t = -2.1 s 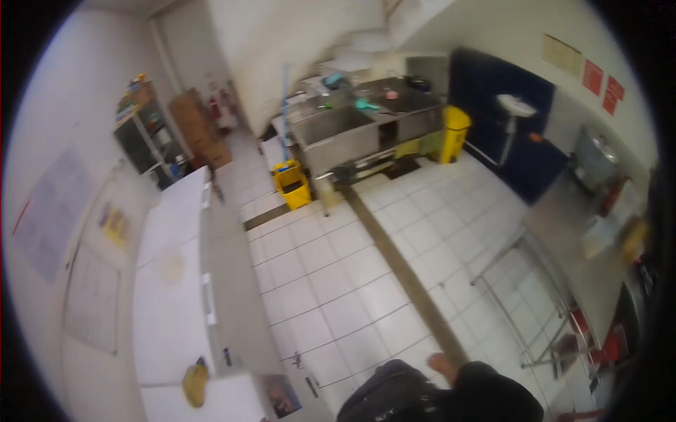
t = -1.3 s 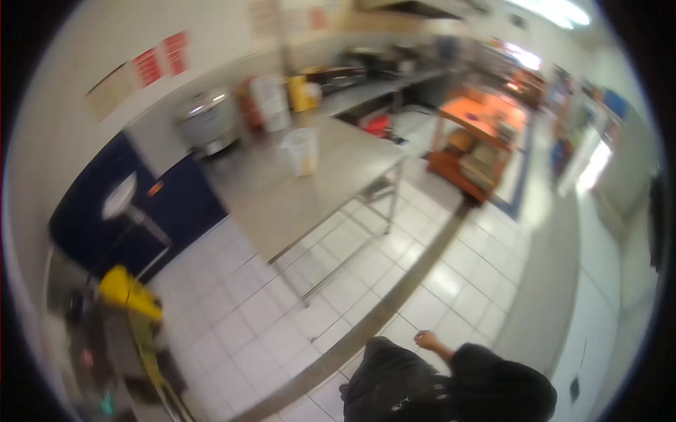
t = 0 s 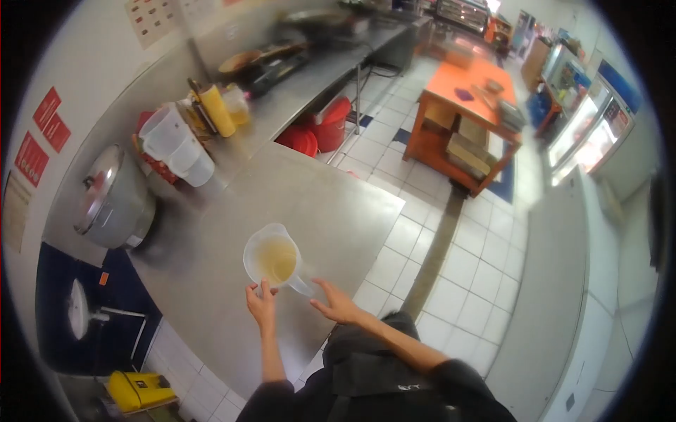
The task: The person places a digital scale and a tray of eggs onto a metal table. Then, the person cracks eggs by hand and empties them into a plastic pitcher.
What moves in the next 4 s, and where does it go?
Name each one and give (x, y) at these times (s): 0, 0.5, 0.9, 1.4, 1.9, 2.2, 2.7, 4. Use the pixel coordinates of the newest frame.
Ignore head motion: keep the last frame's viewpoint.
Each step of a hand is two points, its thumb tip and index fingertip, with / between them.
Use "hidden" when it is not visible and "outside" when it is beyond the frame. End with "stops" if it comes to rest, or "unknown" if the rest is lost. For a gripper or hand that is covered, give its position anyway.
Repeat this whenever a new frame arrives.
digital scale with orange keypad: (349, 196) (349, 196) (349, 196) (349, 196) (349, 196) (347, 200) (362, 162) (278, 194)
clear plastic pitcher with yellow residue: (272, 256) (274, 238) (281, 241) stops
clear empty plastic pitcher: (285, 274) (293, 245) stops
left hand: (268, 279)/(255, 280) (298, 257)/(267, 262) (400, 158)/(401, 161) (391, 160)/(390, 162) (373, 203)/(375, 204) (357, 214)/(357, 213) (361, 177)/(362, 179) (295, 211)/(286, 220)
right hand: (312, 301)/(314, 279) (390, 244)/(378, 240) (442, 180)/(440, 180) (447, 147)/(449, 149) (351, 161)/(350, 161) (327, 186)/(327, 188) (341, 139)/(340, 143) (243, 167)/(244, 178)

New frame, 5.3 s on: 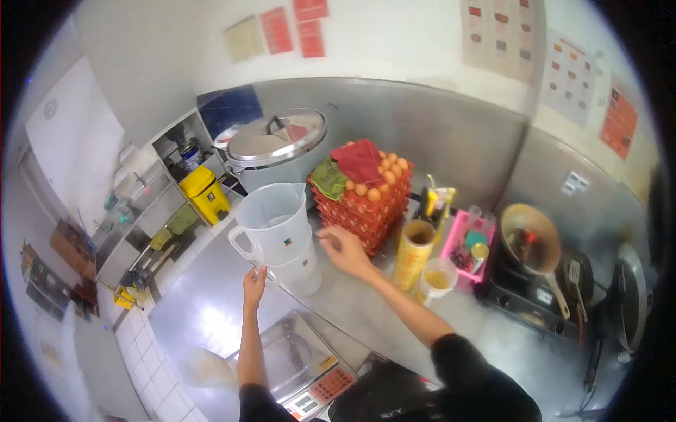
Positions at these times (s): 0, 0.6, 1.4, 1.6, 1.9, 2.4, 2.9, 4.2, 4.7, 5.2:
stack of large clear measuring jugs: (280, 237) (256, 217) (249, 212) stops
red tray of eggs: (361, 174) (361, 174) (367, 175) (367, 174) (364, 174) (363, 173) (339, 201) outside outside outside
red cloth: (359, 161) (359, 161) (359, 163) (360, 162) (357, 163) (357, 158) (330, 186) outside outside outside
green cloth: (328, 178) (328, 178) (329, 178) (330, 176) (330, 179) (328, 176) (293, 227) outside stops
left hand: (265, 266)/(264, 269) (283, 245)/(282, 246) (318, 159)/(326, 171) (325, 158)/(330, 169) (321, 162)/(329, 168) (317, 158)/(323, 166) (267, 197)/(279, 202) outside outside (220, 396)/(215, 390)
right hand: (324, 240)/(322, 233) (371, 204)/(376, 210) (363, 209)/(382, 213) (364, 210)/(386, 209) (368, 210)/(389, 205) (373, 212)/(393, 201) (401, 248)/(417, 229) outside outside (318, 323)/(318, 326)

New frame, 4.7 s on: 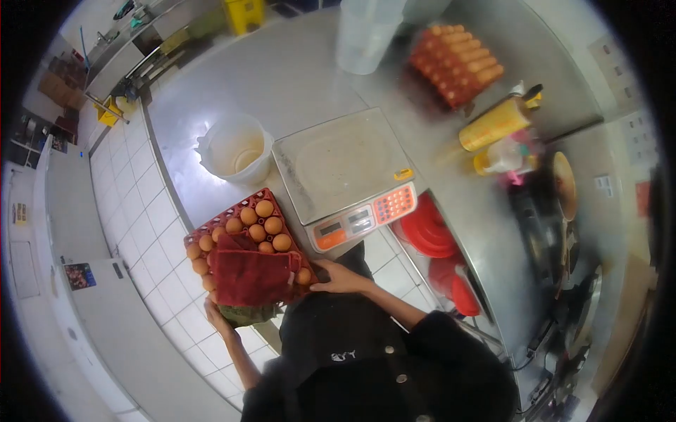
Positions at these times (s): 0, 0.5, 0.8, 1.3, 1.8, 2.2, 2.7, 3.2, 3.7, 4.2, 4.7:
digital scale with orange keypad: (345, 177) (345, 176) (337, 181) (373, 140) (389, 138) (393, 138) (402, 124) (409, 110) stops
left hand: (204, 300)/(211, 292) (285, 198)/(271, 190) (279, 178)/(285, 180) (324, 109)/(331, 120) (342, 110)/(348, 123) (337, 150)/(345, 153) (340, 111)/(350, 120) (351, 78)/(353, 87) (372, 152)/(371, 154) (392, 131)/(387, 123) (220, 147)/(206, 142)
right hand: (315, 286)/(312, 258) (409, 144)/(399, 148) (398, 129)/(384, 137) (438, 111)/(420, 115) (452, 120)/(436, 124) (449, 137)/(436, 144) (454, 141)/(443, 143) (445, 142)/(438, 144) (414, 157)/(419, 155) (414, 152)/(418, 145) (366, 180)/(363, 176)

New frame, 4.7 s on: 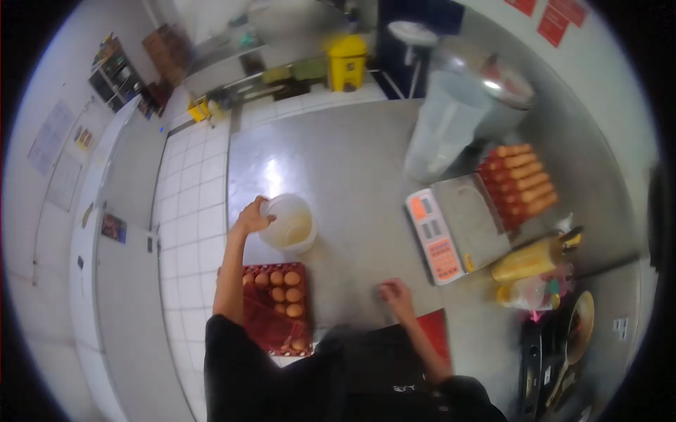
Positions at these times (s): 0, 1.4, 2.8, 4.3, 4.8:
clear plastic pitcher with yellow residue: (288, 224) (481, 179) stops
clear empty plastic pitcher: (299, 242) (501, 247) (500, 238) stops
left hand: (276, 214)/(267, 203) (462, 176)/(448, 183) (308, 300)/(310, 292) (322, 301)/(327, 299) (207, 309)/(209, 306)
right hand: (385, 287)/(385, 282) (502, 279)/(512, 281) (396, 324)/(399, 318) (410, 267)/(418, 252) (328, 320)/(331, 312)

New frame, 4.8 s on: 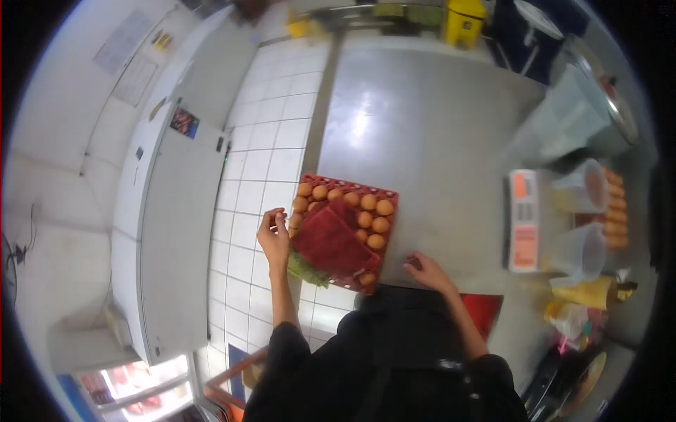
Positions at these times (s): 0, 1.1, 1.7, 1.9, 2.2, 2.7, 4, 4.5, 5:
clear empty plastic pitcher: (578, 251) (578, 251) (578, 251) (578, 251) (578, 251) (578, 251) (484, 231) stops
red cloth: (333, 241) (511, 275) (624, 213) stops
green cloth: (307, 271) hidden (608, 229) stops
brown egg: hidden (347, 270) (347, 270) (347, 270) (347, 270) (347, 270) (347, 270) (333, 265) (339, 243)
left hand: (282, 214)/(285, 212) (513, 320)/(532, 279) (502, 279)/(506, 259) (488, 273)/(491, 254) (475, 245)/(475, 237) (511, 217)/(516, 205) (407, 269)/(402, 260) (345, 281)/(349, 263) (349, 251)/(333, 232)
right hand: (405, 265)/(409, 257) (526, 302)/(546, 264) (641, 223)/(651, 218) (628, 261)/(629, 257) (555, 289)/(554, 288) (550, 290)/(556, 284) (477, 282)/(492, 263) (372, 291)/(360, 275) (371, 276)/(367, 260)

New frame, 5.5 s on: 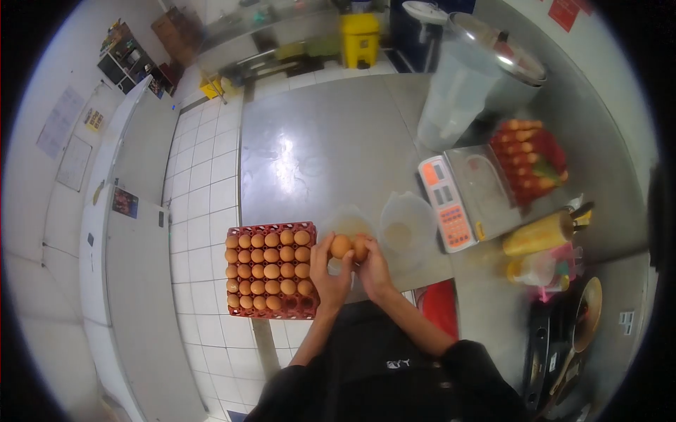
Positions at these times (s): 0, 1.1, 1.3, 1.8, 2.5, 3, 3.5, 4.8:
brown egg: (340, 247) (347, 233) (353, 221) (297, 286) (303, 303) stops
brown egg: (360, 249) (367, 236) (371, 234) (309, 277) (327, 269) (343, 261) (328, 271) (362, 238)
brown egg: (274, 303) (274, 303) (274, 303) (274, 303) (274, 302) (271, 300) (273, 304) (330, 237)
left hand: (347, 252)/(331, 233) (344, 239)/(347, 222) (345, 234)/(353, 217) (315, 285)/(297, 271) (275, 311)/(268, 296) (275, 294)/(268, 292) (273, 311)/(275, 296) (333, 242)/(320, 233)
right hand: (366, 240)/(357, 235) (356, 239)/(354, 214) (364, 234)/(357, 211) (317, 277)/(314, 269) (303, 316)/(303, 300) (329, 254)/(332, 255) (323, 258)/(321, 257) (359, 235)/(352, 225)

